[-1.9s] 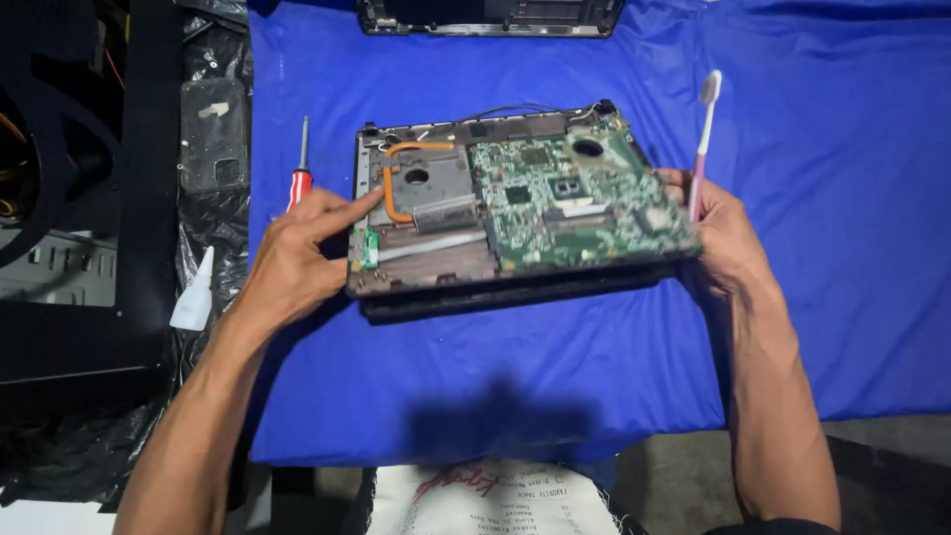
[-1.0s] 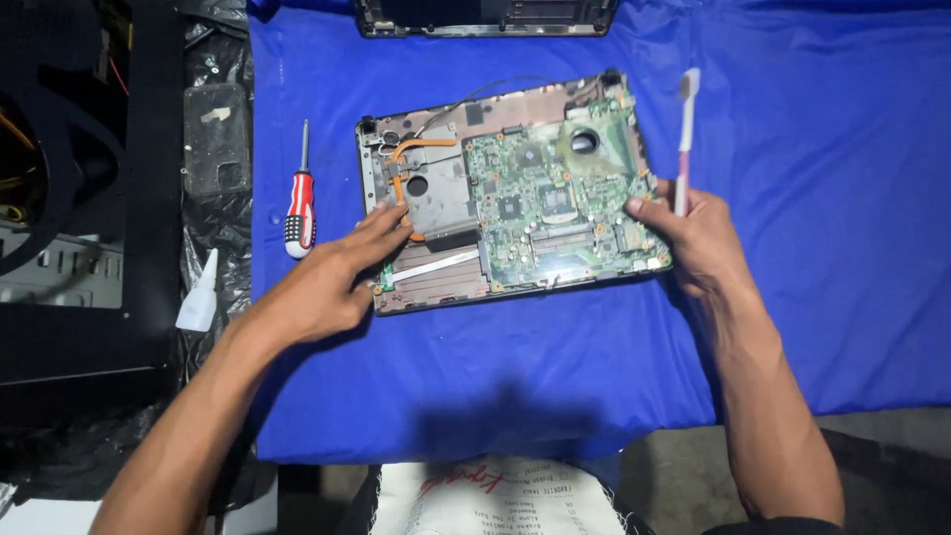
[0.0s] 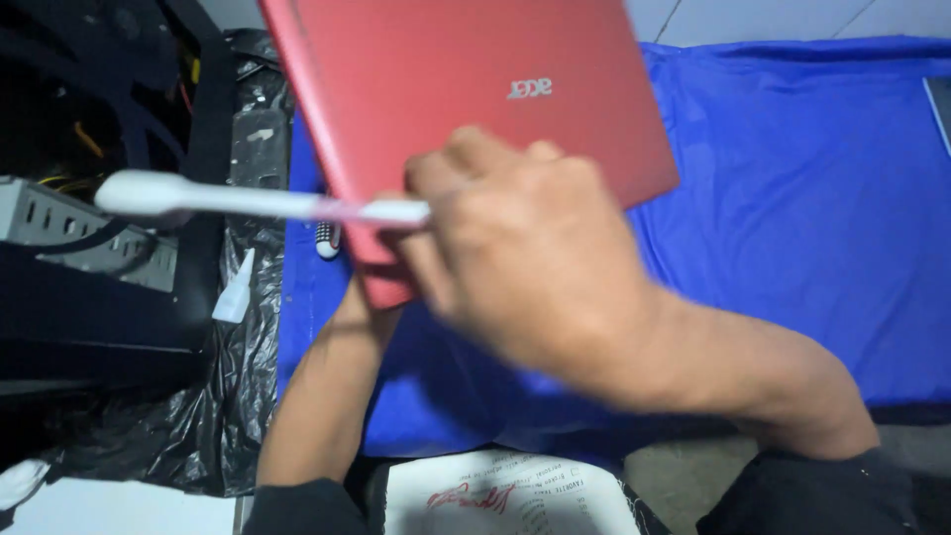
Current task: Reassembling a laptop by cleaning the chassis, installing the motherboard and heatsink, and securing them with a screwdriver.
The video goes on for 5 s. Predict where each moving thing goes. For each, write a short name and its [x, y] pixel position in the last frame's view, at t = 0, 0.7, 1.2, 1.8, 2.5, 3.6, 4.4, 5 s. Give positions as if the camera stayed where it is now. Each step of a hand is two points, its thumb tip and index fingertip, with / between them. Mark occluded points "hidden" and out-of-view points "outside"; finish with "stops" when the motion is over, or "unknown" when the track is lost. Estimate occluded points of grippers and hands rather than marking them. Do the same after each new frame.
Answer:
red Acer laptop: [475, 97] [576, 173] [573, 186] [544, 212] [548, 207] [528, 160] [528, 163] [523, 167]
pink and white toothbrush: [305, 207] [709, 142] [715, 144] [667, 158] [721, 174] [674, 179] [560, 304] [527, 221]
heatsink with copper pipe: hidden [410, 167] [353, 159] stops
left hand: [440, 111]/[479, 126] [469, 157]/[503, 163] [375, 205]/[381, 185] [436, 264]/[419, 239] [439, 283]/[441, 214] unknown
right hand: [390, 225]/[441, 212] [689, 148]/[674, 158] [695, 147]/[697, 184] [653, 178]/[655, 190] [682, 213]/[675, 195] [632, 214]/[650, 193] [574, 280]/[541, 255] [557, 233]/[550, 220]

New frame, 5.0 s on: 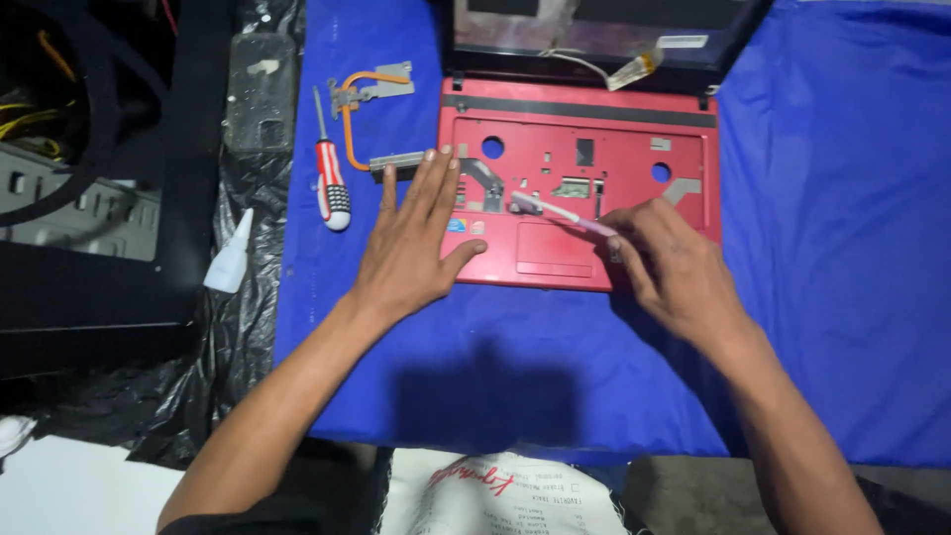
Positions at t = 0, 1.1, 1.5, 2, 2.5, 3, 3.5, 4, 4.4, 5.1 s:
pink and white toothbrush: [576, 220] [473, 221] [465, 163] [625, 145] [635, 180] [633, 183] [635, 214] [587, 209] [584, 187] [732, 266]
left hand: [487, 244]/[461, 164] [460, 243]/[443, 196] [455, 247]/[445, 196] [463, 244]/[447, 195] [462, 242]/[447, 192] [461, 239]/[445, 190] [460, 241]/[449, 194] [459, 240]/[448, 195] [460, 242]/[449, 196] [482, 261]/[498, 204]
right hand: [611, 240]/[605, 222] [497, 282]/[474, 249] [473, 237]/[467, 188] [659, 170]/[635, 149] [684, 187]/[655, 173] [687, 187]/[653, 172] [633, 200]/[630, 182] [598, 225]/[604, 183] [600, 207]/[597, 201] [756, 275]/[754, 267]

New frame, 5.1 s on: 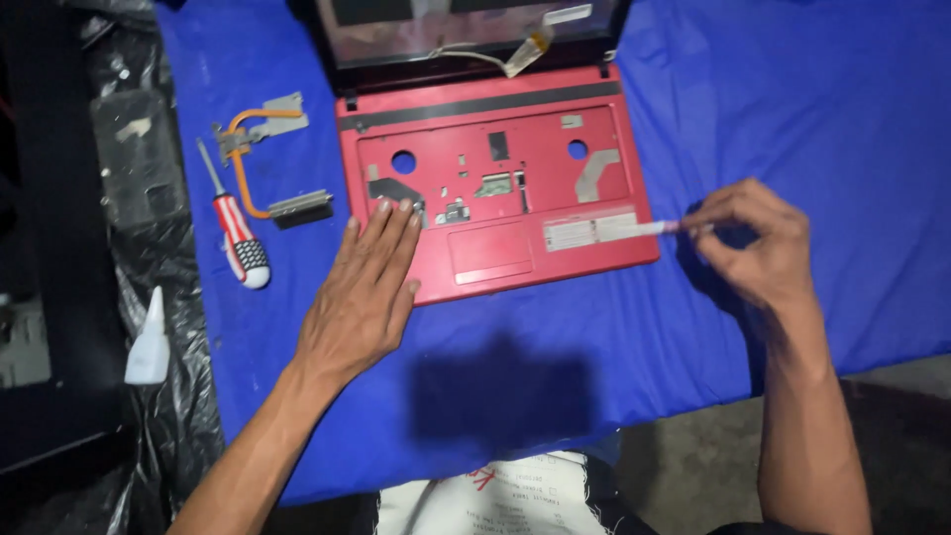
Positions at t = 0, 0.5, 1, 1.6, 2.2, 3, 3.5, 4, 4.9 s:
pink and white toothbrush: [661, 227] [649, 150] [618, 158] [595, 226] [654, 170] [645, 123] [561, 121] [417, 148] [424, 141]
left hand: [416, 282]/[417, 220] [467, 296]/[455, 232] [474, 291]/[478, 234] [491, 292]/[474, 231] [491, 291]/[472, 230] [493, 293]/[474, 229] [492, 293]/[473, 231] [490, 293]/[473, 233] [488, 294]/[458, 233]
right hand: [685, 231]/[681, 224] [674, 166]/[669, 158] [621, 218]/[623, 200] [601, 263]/[603, 251] [685, 181]/[669, 170] [677, 129]/[664, 115] [589, 124]/[570, 115] [462, 171]/[438, 156] [467, 161]/[438, 142]

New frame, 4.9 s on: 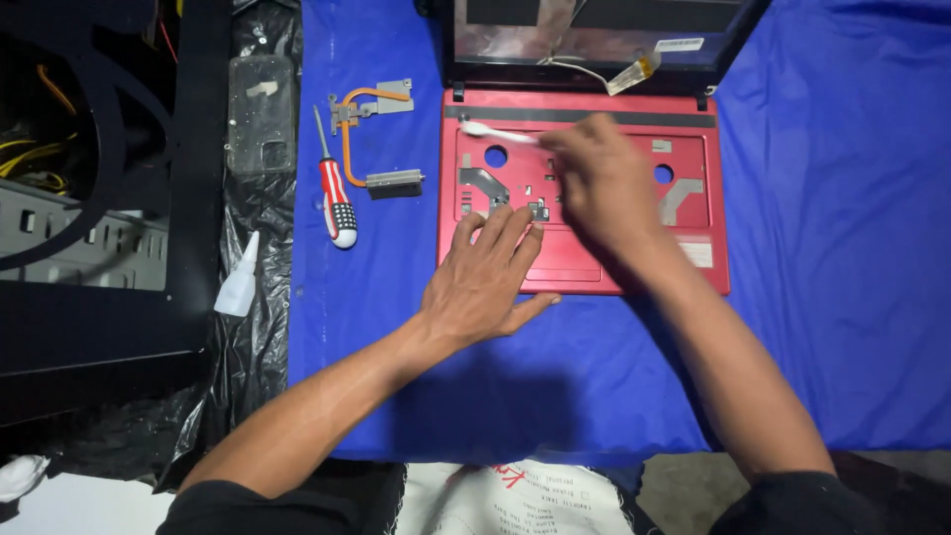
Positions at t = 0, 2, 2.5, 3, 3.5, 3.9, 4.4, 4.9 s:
pink and white toothbrush: [523, 138] outside outside outside [789, 44] [744, 37] outside outside
right hand: [560, 164]/[537, 141] outside outside outside [826, 51]/[817, 33] [797, 46]/[779, 22] outside outside

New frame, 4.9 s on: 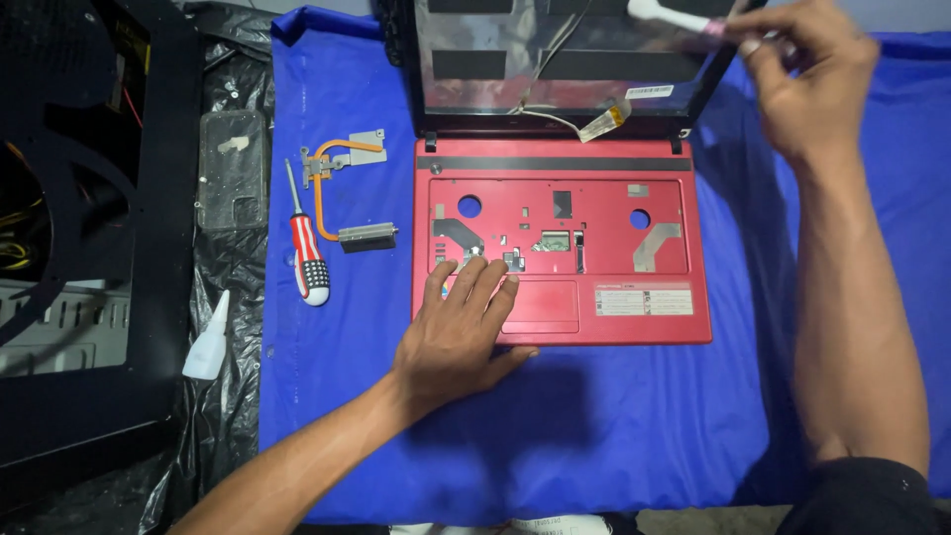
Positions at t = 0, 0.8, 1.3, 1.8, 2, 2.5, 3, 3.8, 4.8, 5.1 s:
pink and white toothbrush: [710, 27] [795, 13] outside [511, 11] [522, 36] [532, 103] [676, 132] [654, 120] [776, 60] [701, 64]
right hand: [750, 42]/[731, 24] [822, 31]/[807, 13] [722, 24]/[706, 6] [577, 23]/[545, 8] [577, 56]/[550, 38] [574, 108]/[557, 101] [711, 138]/[704, 131] [686, 127]/[677, 116] [818, 77]/[805, 62] [737, 73]/[726, 67]

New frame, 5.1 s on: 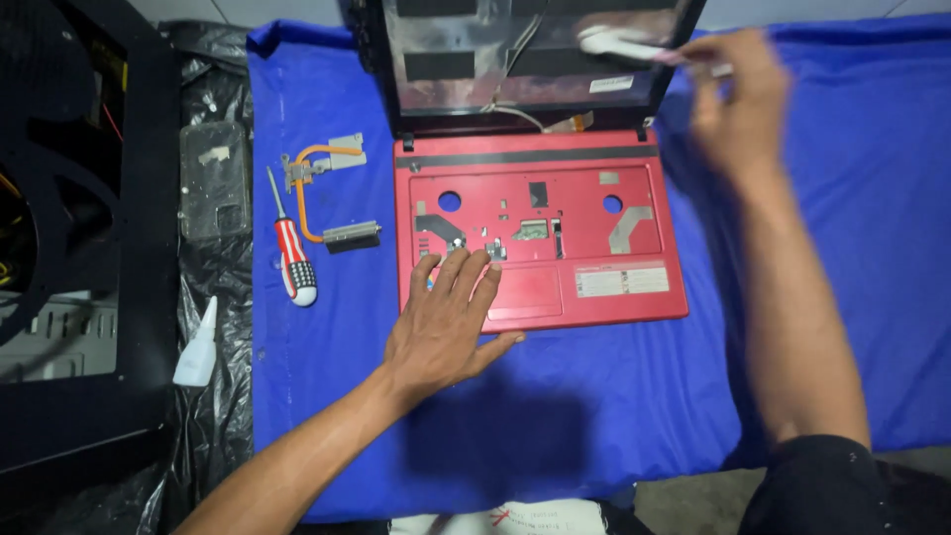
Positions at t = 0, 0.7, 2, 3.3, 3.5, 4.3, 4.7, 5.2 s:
pink and white toothbrush: [657, 53] [684, 53] [759, 4] [477, 215] [479, 222] [497, 257] [619, 231] [578, 237]
left hand: [521, 335]/[494, 267] [521, 335]/[496, 269] [523, 337]/[494, 269] [521, 335]/[496, 273] [512, 323]/[493, 274] [436, 305]/[406, 259] [430, 302]/[410, 265] [432, 301]/[411, 265]
right hand: [690, 60]/[679, 56] [723, 65]/[707, 56] [786, 28]/[777, 12] [505, 218]/[496, 213] [512, 226]/[501, 220] [533, 260]/[523, 259] [660, 237]/[644, 229] [605, 243]/[596, 238]

